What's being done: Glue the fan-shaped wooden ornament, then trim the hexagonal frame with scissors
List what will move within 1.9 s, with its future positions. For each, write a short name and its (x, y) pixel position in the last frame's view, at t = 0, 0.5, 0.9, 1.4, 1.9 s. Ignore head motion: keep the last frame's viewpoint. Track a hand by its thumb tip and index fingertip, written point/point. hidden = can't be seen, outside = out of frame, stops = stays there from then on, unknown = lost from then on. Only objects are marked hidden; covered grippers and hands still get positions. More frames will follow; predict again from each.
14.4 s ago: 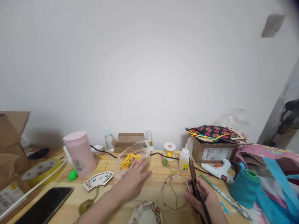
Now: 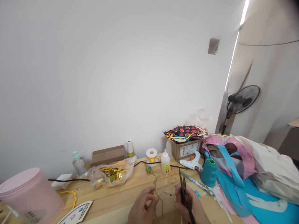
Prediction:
black scissors: (185, 196) (200, 194) (203, 194) (186, 209) (184, 213)
hexagonal wooden frame: (167, 207) (187, 196) (186, 200) (168, 207) outside
left hand: (157, 196)/(156, 202) (162, 203)/(162, 211) (170, 206)/(173, 201) (161, 194)/(162, 191) (162, 198)/(162, 193)
right hand: (173, 206)/(176, 196) (186, 182)/(192, 179) (188, 183)/(190, 179) (174, 201)/(175, 193) (172, 205)/(173, 195)

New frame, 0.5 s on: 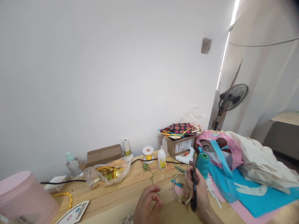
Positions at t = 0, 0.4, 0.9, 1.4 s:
black scissors: (194, 185) (197, 186) (182, 200) (179, 204)
hexagonal wooden frame: (182, 189) (181, 192) (164, 200) (163, 219)
left hand: (159, 197)/(159, 204) (166, 199)/(169, 194) (157, 189)/(158, 186) (159, 192)/(159, 188)
right hand: (181, 176)/(186, 173) (183, 177)/(185, 173) (170, 195)/(171, 187) (168, 198)/(169, 189)

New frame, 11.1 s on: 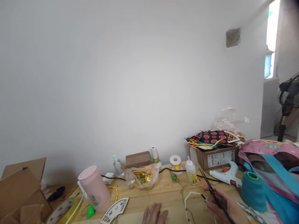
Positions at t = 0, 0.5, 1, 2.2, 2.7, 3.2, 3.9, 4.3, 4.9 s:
black scissors: (216, 198) (211, 204) (206, 211) (207, 213) (206, 210) stops
hexagonal wooden frame: (196, 208) (193, 214) (189, 221) (191, 222) (186, 218) stops

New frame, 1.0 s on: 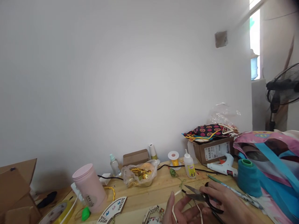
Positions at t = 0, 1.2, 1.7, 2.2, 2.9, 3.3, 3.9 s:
left hand: (173, 190)/(193, 195) (175, 190)/(191, 197) (171, 187)/(185, 192) (169, 186)/(188, 193) (172, 187)/(188, 194) (173, 188)/(189, 195) (173, 186)/(186, 195)
right hand: (206, 200)/(198, 197) (216, 206)/(212, 213) (213, 206)/(212, 208) (212, 197)/(209, 203) (213, 203)/(210, 211) (213, 201)/(209, 208) (216, 202)/(208, 205)

